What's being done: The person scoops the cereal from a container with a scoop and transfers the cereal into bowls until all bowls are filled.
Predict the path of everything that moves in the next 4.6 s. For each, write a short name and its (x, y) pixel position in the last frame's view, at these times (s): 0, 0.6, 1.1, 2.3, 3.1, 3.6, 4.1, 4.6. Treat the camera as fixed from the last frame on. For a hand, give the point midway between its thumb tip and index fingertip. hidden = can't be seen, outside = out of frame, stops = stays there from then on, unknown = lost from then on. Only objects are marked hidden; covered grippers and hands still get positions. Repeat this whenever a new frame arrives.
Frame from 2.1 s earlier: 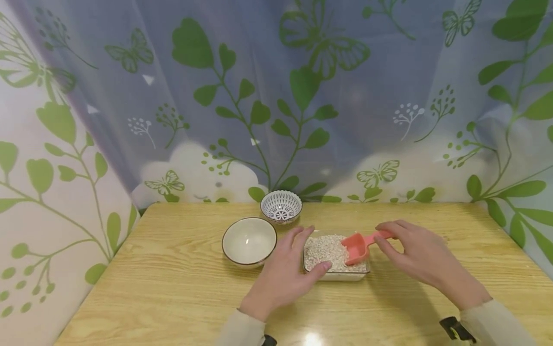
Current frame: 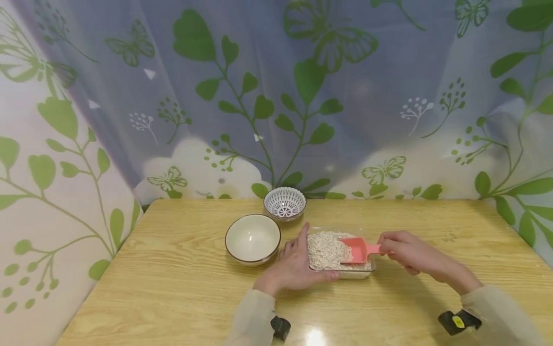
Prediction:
pink plastic scoop: (361, 250) (357, 251) (357, 252) (357, 250) (358, 248) (359, 243) (364, 235) (364, 230)

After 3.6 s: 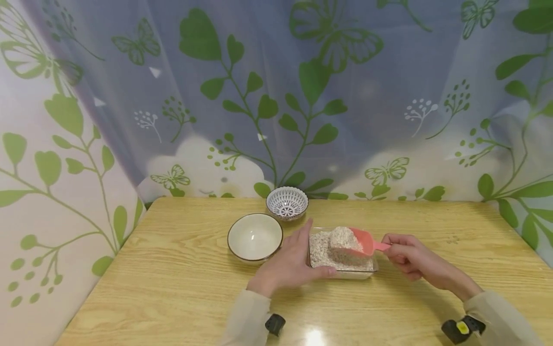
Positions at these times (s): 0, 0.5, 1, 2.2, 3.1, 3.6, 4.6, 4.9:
pink plastic scoop: (361, 243) (366, 236) (367, 230) (349, 223) (322, 220) (306, 224) (289, 229) (286, 227)
cream bowl with dark rim: (255, 238) (255, 238) (257, 238) (266, 242) stops
left hand: (320, 238) (277, 223) (254, 230) (261, 237) stops
right hand: (381, 250) (387, 246) (387, 242) (370, 232) (341, 228) (325, 230) (307, 231) (306, 233)

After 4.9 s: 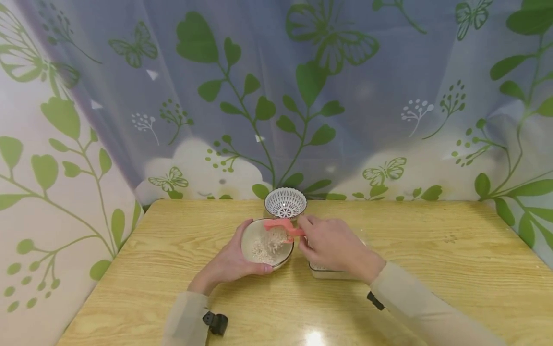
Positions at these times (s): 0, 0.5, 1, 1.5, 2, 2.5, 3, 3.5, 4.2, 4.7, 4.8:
pink plastic scoop: (284, 228) (280, 225) (282, 226) (291, 227) (322, 230) (340, 244) (355, 248) (362, 248) (371, 243) (382, 236) (383, 236)
left hand: (263, 239) (263, 239) (263, 238) (261, 238) (270, 227) (288, 230) (323, 237) (332, 239) (330, 241) stops
right hand: (304, 234) (303, 231) (303, 232) (311, 233) (346, 235) (363, 245) (379, 248) (385, 248) (393, 241) (400, 232) (398, 231)

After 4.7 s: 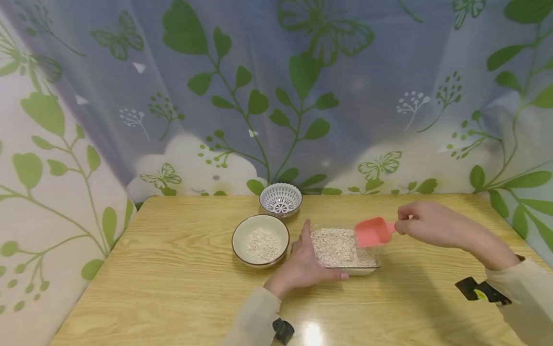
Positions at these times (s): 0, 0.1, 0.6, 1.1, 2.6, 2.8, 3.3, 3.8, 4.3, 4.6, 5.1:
pink plastic scoop: (378, 232) (378, 231) (368, 232) (365, 233) (361, 243) (360, 243) (363, 246) (362, 246) (360, 247) (361, 247) (367, 235)
right hand: (395, 227) (393, 226) (381, 225) (373, 229) (364, 242) (361, 242) (366, 243) (376, 245) (380, 244) (379, 246) (389, 240)

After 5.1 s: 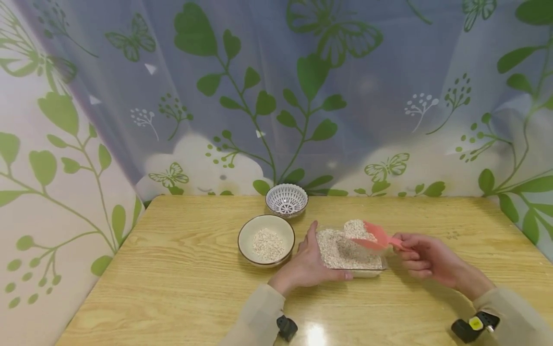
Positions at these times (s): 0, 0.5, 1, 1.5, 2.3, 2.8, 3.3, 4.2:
pink plastic scoop: (373, 236) (373, 225) (372, 216) (362, 210) (324, 210) (298, 218) (284, 228) (281, 226)
left hand: (330, 240) (330, 235) (294, 218) (259, 221) (261, 234) stops
right hand: (396, 243) (396, 234) (396, 228) (387, 222) (348, 217) (321, 222) (306, 229) (303, 237)

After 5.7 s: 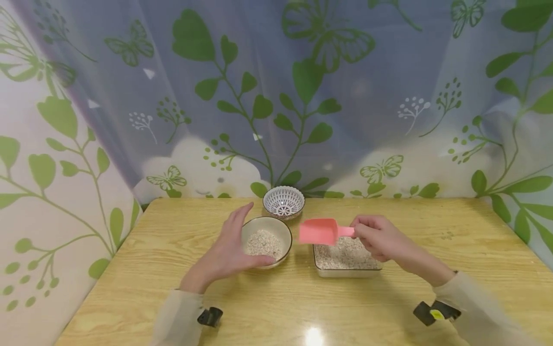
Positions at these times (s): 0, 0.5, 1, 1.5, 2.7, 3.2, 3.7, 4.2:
pink plastic scoop: (325, 232) (348, 249) (368, 247) (376, 246) (369, 246) (371, 246) (362, 248) (364, 247)
left hand: (264, 227) (295, 231) (327, 242) (330, 241) unknown
right hand: (349, 232) (371, 244) (391, 242) (395, 235) (382, 236) (382, 239) (375, 242) (367, 244)

